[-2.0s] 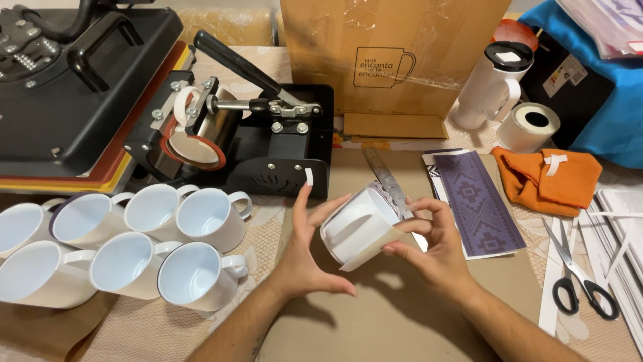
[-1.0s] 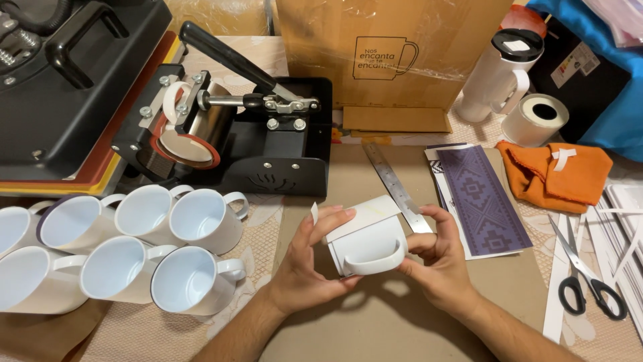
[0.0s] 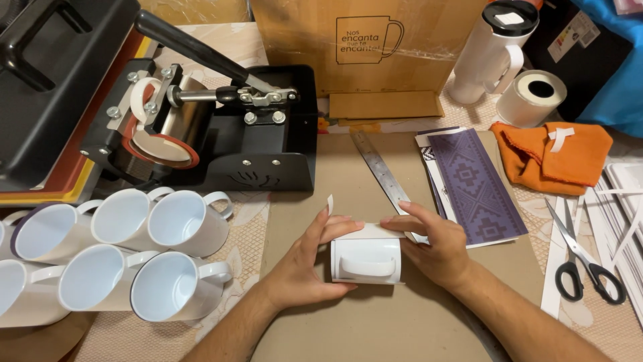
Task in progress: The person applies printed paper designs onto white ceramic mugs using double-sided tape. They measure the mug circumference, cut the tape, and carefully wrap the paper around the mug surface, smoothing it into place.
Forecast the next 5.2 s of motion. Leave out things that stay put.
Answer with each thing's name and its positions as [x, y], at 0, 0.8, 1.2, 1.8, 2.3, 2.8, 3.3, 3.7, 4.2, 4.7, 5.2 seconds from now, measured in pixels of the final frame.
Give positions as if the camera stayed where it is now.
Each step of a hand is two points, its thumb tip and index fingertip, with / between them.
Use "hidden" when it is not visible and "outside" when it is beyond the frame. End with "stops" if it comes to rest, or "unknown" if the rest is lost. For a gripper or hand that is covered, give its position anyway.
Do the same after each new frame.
white mug wrapped in printed paper: [366, 254] [367, 253] [368, 250] [364, 239] [365, 239] [366, 242] [358, 230] [355, 229] [355, 227] [357, 227] [361, 235]
small white tape strip: [331, 204] [324, 205] [324, 205] [310, 189] [311, 189] [319, 194] [313, 176] [314, 171] [314, 171] [312, 170] [335, 194]
small white tape strip: hidden hidden hidden [427, 200] [405, 218] [401, 220] [389, 269] hidden hidden hidden hidden
left hand: [353, 284]/[326, 207] [357, 282]/[318, 211] [358, 281]/[318, 211] [358, 270]/[307, 195] [359, 270]/[308, 195] [360, 274]/[315, 199] [355, 261]/[309, 184] [353, 258]/[310, 178] [353, 258]/[309, 178] [353, 258]/[310, 178] [357, 266]/[326, 201]
right hand: [394, 233]/[403, 207] [401, 230]/[410, 213] [402, 226]/[404, 211] [393, 274]/[429, 214] [391, 270]/[414, 224] [392, 274]/[412, 226] [390, 267]/[391, 269] [377, 243]/[381, 239] [375, 244]/[377, 235] [374, 233]/[387, 209] [355, 200]/[346, 187]

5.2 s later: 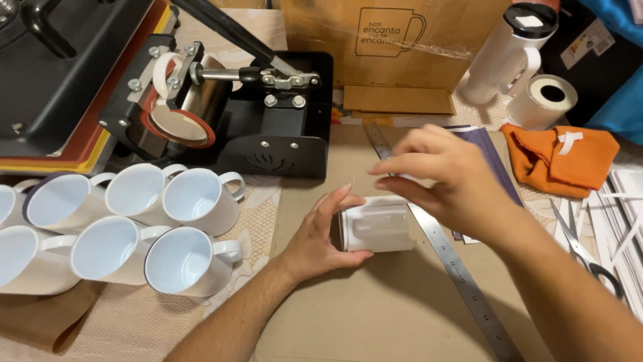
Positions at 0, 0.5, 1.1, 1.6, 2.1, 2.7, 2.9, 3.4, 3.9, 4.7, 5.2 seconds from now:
white mug wrapped in printed paper: [377, 224] [377, 224] [374, 212] [365, 226] [329, 205] [314, 204] [310, 201] [318, 205] [326, 205] [337, 216] [351, 248]
small white tape strip: [353, 182] [356, 190] [410, 148] hidden hidden hidden hidden hidden hidden hidden hidden
left hand: [369, 256]/[346, 188] [369, 257]/[353, 194] [369, 260]/[372, 272] [347, 243]/[357, 197] [338, 235]/[329, 179] [334, 239]/[320, 185] [331, 235]/[314, 179] [335, 238]/[320, 182] [336, 234]/[326, 183] [323, 221]/[339, 196] [322, 242]/[361, 207]
right hand: [379, 187]/[371, 173] [368, 182]/[369, 186] [393, 206]/[414, 155] [374, 238]/[350, 164] [378, 195]/[382, 181] [357, 231]/[360, 233] [353, 223]/[357, 227] [353, 223]/[376, 196] [347, 233]/[383, 212] [382, 207]/[378, 217] [388, 265]/[357, 189]

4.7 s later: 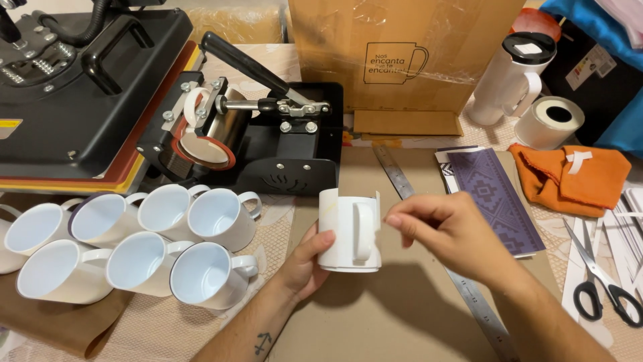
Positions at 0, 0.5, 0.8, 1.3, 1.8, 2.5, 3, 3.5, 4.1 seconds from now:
white mug wrapped in printed paper: [349, 232] [360, 261] [372, 225] [388, 181] [387, 194] [388, 204] [370, 195] [384, 207] [397, 216]
left hand: [335, 236]/[351, 213] [333, 256]/[371, 224] [300, 225]/[357, 209] [366, 261]/[304, 195] [380, 262]/[309, 170] [344, 210]/[366, 192] [388, 249]/[314, 194] [407, 257]/[326, 202] [411, 252]/[341, 227]
right hand: [388, 223]/[386, 232] [395, 277]/[365, 206] [405, 251]/[397, 172] [430, 199]/[409, 184] [424, 210]/[410, 159] [509, 166]/[512, 129] [422, 250]/[398, 175] [406, 240]/[397, 198] [411, 240]/[398, 194]

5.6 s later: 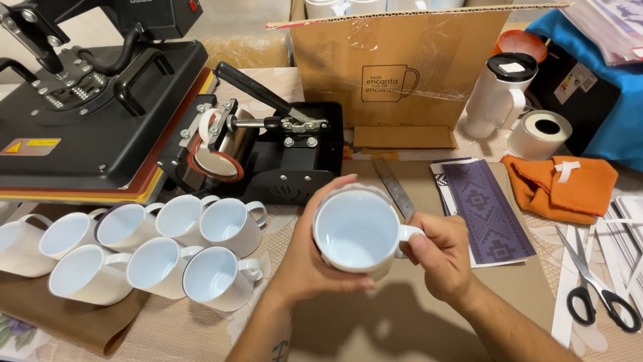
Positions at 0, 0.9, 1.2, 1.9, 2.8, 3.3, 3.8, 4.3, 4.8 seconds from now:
white mug wrapped in printed paper: [357, 230] [393, 205] [387, 203] [299, 299] outside [23, 279] [20, 282] hidden hidden
left hand: [373, 285]/[350, 179] [349, 230]/[372, 195] [340, 232]/[365, 217] outside/[282, 249] [38, 281]/outside [58, 275]/outside [48, 320]/[54, 340] [469, 282]/[453, 271] [438, 255]/[431, 228]
right hand: [413, 234]/[415, 259] [446, 177]/[460, 210] [441, 181]/[455, 211] [356, 273]/[381, 304] [360, 257]/[350, 214] [376, 252]/[366, 213] [384, 276]/[377, 256] [479, 282]/[475, 264] [631, 199]/[636, 201]

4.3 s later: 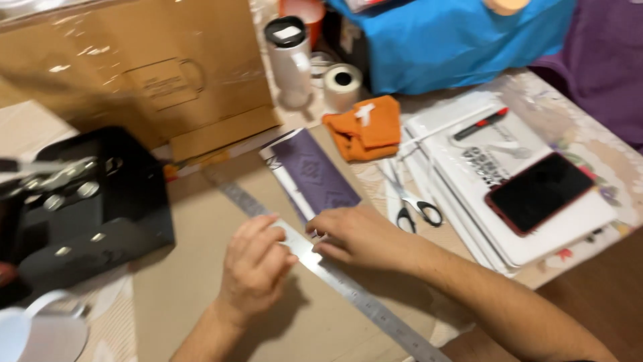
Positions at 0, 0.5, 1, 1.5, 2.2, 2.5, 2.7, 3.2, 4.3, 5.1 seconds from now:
roll of white tape: [343, 86] [343, 86] [343, 86] [343, 86] [343, 86] [343, 86] [343, 86] [330, 89] [250, 288] [246, 285]
crossed white tape pieces: [364, 114] [364, 114] [352, 120] [356, 121] hidden hidden hidden hidden [307, 110] [307, 110]
left hand: [293, 262]/[283, 256] [290, 235]/[276, 212] [285, 238]/[273, 214] [284, 238]/[273, 214] [284, 235]/[274, 214] [288, 239]/[276, 216] [306, 263]/[280, 213] [293, 244]/[274, 213] [135, 247]/[159, 227] [165, 325]/[144, 296]
right hand: [317, 249]/[311, 233] [403, 121]/[408, 121] [352, 124]/[353, 113] [358, 130]/[360, 123] [427, 97]/[417, 96] [425, 90]/[427, 88] [396, 82]/[420, 97] [322, 106]/[338, 85] [265, 314]/[261, 295] [411, 220]/[405, 205]

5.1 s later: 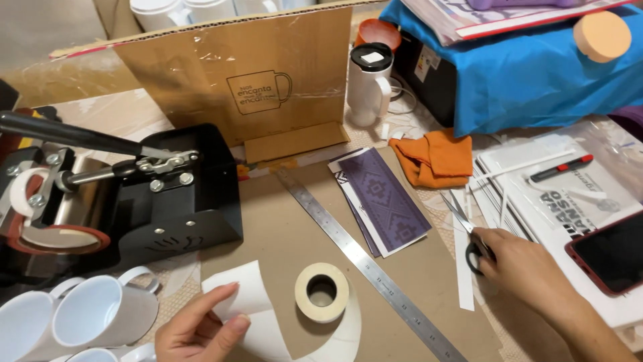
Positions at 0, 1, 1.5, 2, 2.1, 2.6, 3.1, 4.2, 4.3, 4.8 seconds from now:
roll of white tape: [321, 293] hidden hidden [327, 292] [326, 298] [323, 298] [326, 299] [338, 310] [337, 304] [328, 136]
crossed white tape pieces: [387, 131] [397, 121] [392, 133] [372, 148] [363, 216] [398, 291] [398, 279] [399, 278] stops
right hand: [484, 256]/[477, 239] [398, 121]/[396, 115] [402, 133]/[392, 132] [379, 149]/[376, 142] [371, 209]/[370, 203] [397, 295]/[398, 293] [398, 276]/[396, 277] [402, 277]/[399, 274] stops

